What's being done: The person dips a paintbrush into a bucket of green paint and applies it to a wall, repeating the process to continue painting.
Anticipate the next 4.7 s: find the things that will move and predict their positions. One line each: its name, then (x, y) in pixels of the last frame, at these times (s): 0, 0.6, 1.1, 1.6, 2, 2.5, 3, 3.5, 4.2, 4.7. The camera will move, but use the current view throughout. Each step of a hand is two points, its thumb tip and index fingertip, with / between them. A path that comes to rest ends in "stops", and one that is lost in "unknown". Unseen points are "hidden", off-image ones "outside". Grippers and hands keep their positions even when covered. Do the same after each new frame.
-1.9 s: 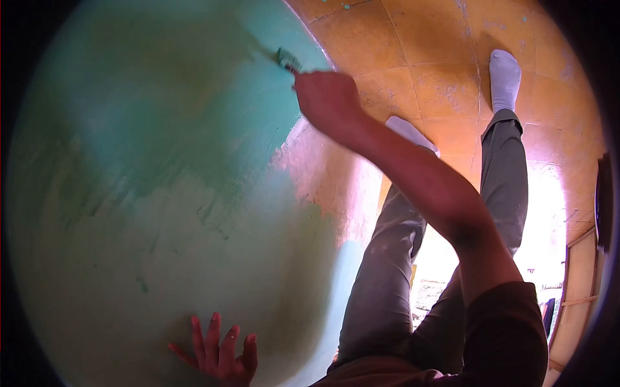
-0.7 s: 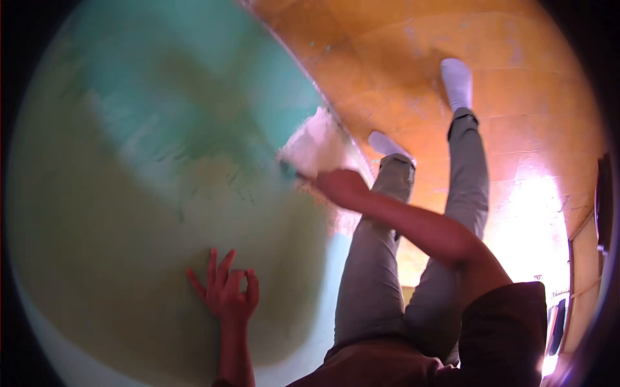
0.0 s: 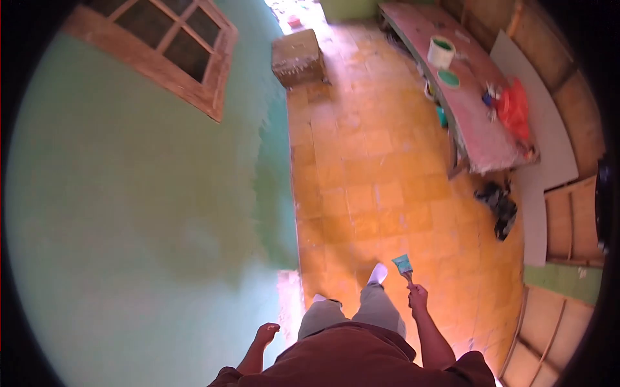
wooden-handled paintbrush: (407, 273) (407, 199) (428, 156) (469, 106) (472, 70) (453, 32) (454, 30) (455, 28) (450, 38) (445, 41)
left hand: (279, 326)/(279, 326) (308, 288)/(307, 296) (303, 192)/(300, 193) (344, 146)/(342, 148) (357, 129)/(357, 129) (362, 68)/(361, 68) (383, 47)/(381, 47) (399, 33)/(397, 32) (399, 15)/(397, 14) (397, 14)/(395, 13)
right hand: (410, 282)/(408, 289) (412, 210)/(412, 215) (431, 166)/(428, 171) (470, 111)/(470, 115) (476, 77)/(475, 80) (457, 37)/(455, 39) (457, 33)/(455, 35) (458, 31)/(460, 32) (453, 39)/(450, 40) (445, 42)/(449, 44)

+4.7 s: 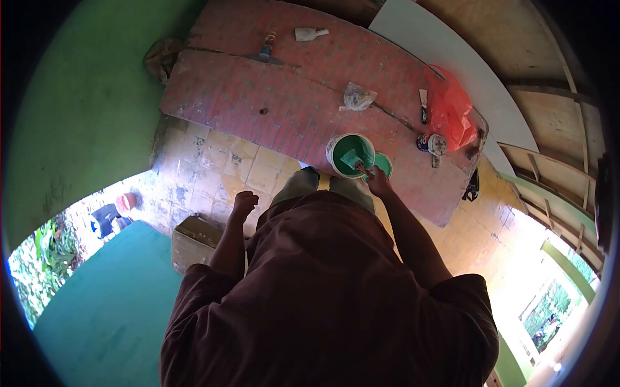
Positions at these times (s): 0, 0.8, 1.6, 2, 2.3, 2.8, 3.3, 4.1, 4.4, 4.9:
wooden-handled paintbrush: (358, 164) (359, 165) (383, 175) (383, 173) (378, 173) (382, 174) (384, 176) (376, 173) (391, 180) (406, 206)
left hand: (256, 197)/(254, 202) (250, 201)/(249, 205) (247, 210)/(246, 211) (252, 216)/(251, 221) (251, 217)/(250, 223) (251, 219)/(251, 225) (245, 222)/(245, 227) (240, 224)/(240, 230) (236, 215)/(235, 219) (259, 180)/(256, 182)
right hand: (366, 178)/(369, 169) (361, 172)/(363, 166) (385, 180)/(383, 179) (382, 177)/(380, 180) (379, 177)/(373, 179) (385, 178)/(385, 183) (384, 180)/(378, 182) (375, 179)/(377, 174) (397, 191)/(395, 197) (407, 220)/(403, 225)

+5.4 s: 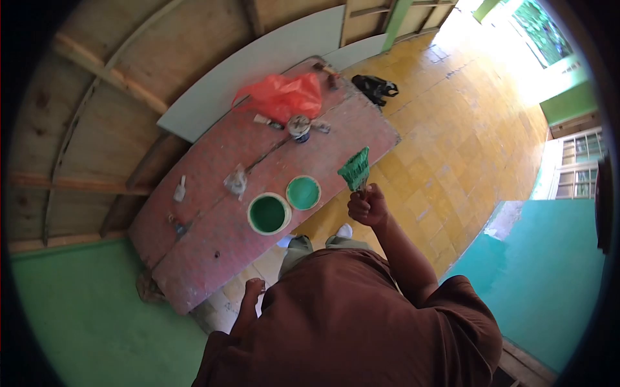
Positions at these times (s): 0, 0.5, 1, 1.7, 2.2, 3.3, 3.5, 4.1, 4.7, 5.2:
wooden-handled paintbrush: (359, 183) (479, 207) (520, 197) (531, 189) (547, 187) (543, 213) (542, 216) (525, 211) (501, 224) (490, 230)
left hand: (264, 282)/(263, 285) (307, 246)/(306, 248) (342, 187)/(341, 188) (438, 126)/(437, 125) (469, 123)/(468, 123) (528, 147)/(528, 145) (532, 161)/(532, 158) (547, 207)/(548, 205) (519, 188)/(520, 189) (515, 184)/(515, 185)
right hand: (368, 185)/(369, 205) (481, 213)/(477, 212) (516, 208)/(515, 196) (528, 190)/(526, 187) (544, 187)/(543, 185) (543, 208)/(541, 208) (542, 213)/(540, 211) (526, 208)/(524, 204) (502, 223)/(500, 218) (490, 228)/(488, 224)

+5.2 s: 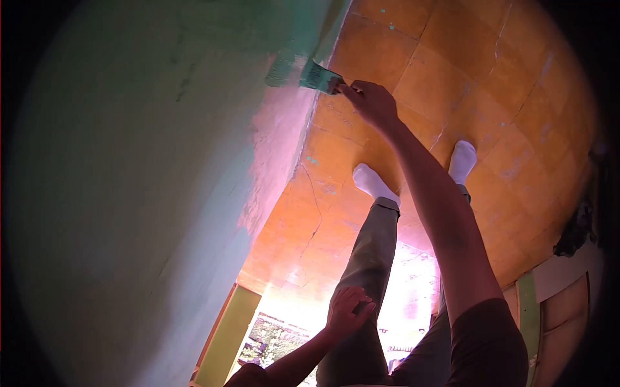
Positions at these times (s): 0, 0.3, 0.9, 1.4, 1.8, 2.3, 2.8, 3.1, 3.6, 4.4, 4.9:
wooden-handled paintbrush: (332, 83) (352, 88) (343, 84) (333, 82) (299, 106) (351, 87) (318, 85) (312, 73) (330, 71) (330, 81) (336, 78)
left hand: (372, 305)/(367, 300) (373, 306)/(368, 298) (375, 306)/(370, 297) (376, 306)/(371, 297) (379, 305)/(375, 297) stops
right hand: (340, 88)/(351, 98) (358, 91)/(367, 100) (354, 91)/(355, 93) (342, 86)/(349, 95) (321, 114)/(318, 110) (354, 90)/(358, 99) (333, 96)/(334, 104) (330, 80)/(327, 85) (340, 78)/(347, 96) (339, 90)/(345, 101) (345, 82)/(347, 95)

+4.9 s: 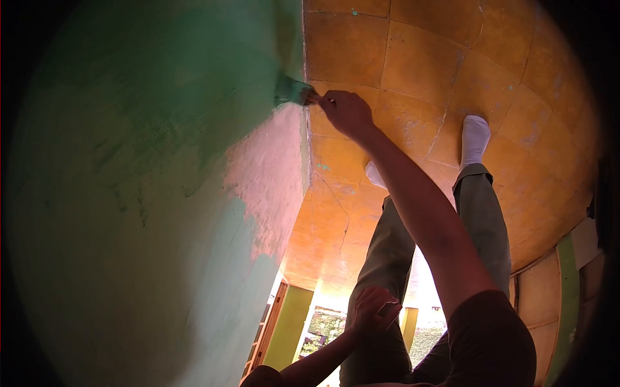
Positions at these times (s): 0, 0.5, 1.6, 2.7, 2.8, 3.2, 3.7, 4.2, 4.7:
wooden-handled paintbrush: (306, 95) (296, 95) (268, 118) (280, 142) (286, 142) (336, 96) (287, 126) (311, 101) (276, 139)
right hand: (315, 98)/(325, 107) (307, 107)/(310, 116) (300, 133)/(307, 129) (308, 150)/(319, 141) (314, 143)/(322, 134) (350, 101)/(352, 98) (307, 138)/(319, 138) (320, 106)/(329, 114) (283, 149)/(308, 166)

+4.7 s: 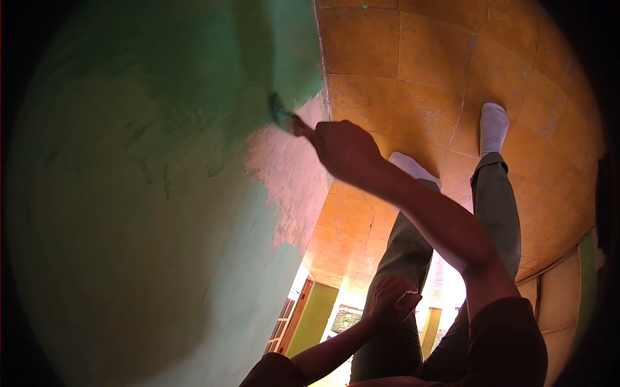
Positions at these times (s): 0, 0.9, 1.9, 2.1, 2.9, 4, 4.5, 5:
wooden-handled paintbrush: (294, 125) (279, 102) (180, 230) (287, 115) (313, 128) (326, 89) (317, 114) (322, 101)
left hand: (417, 297)/(412, 291) (423, 296)/(418, 292) (436, 291)/(431, 287) (411, 301)/(407, 296) (200, 366)/(175, 350) (198, 360)/(176, 343) (198, 363)/(175, 346) (194, 367)/(171, 345)
right hand: (302, 134)/(327, 151) (279, 115)/(302, 121) (232, 246)/(264, 246) (313, 123)/(322, 131) (334, 139)/(334, 131) (343, 97)/(349, 102) (331, 125)/(335, 126) (332, 111)/(338, 111)

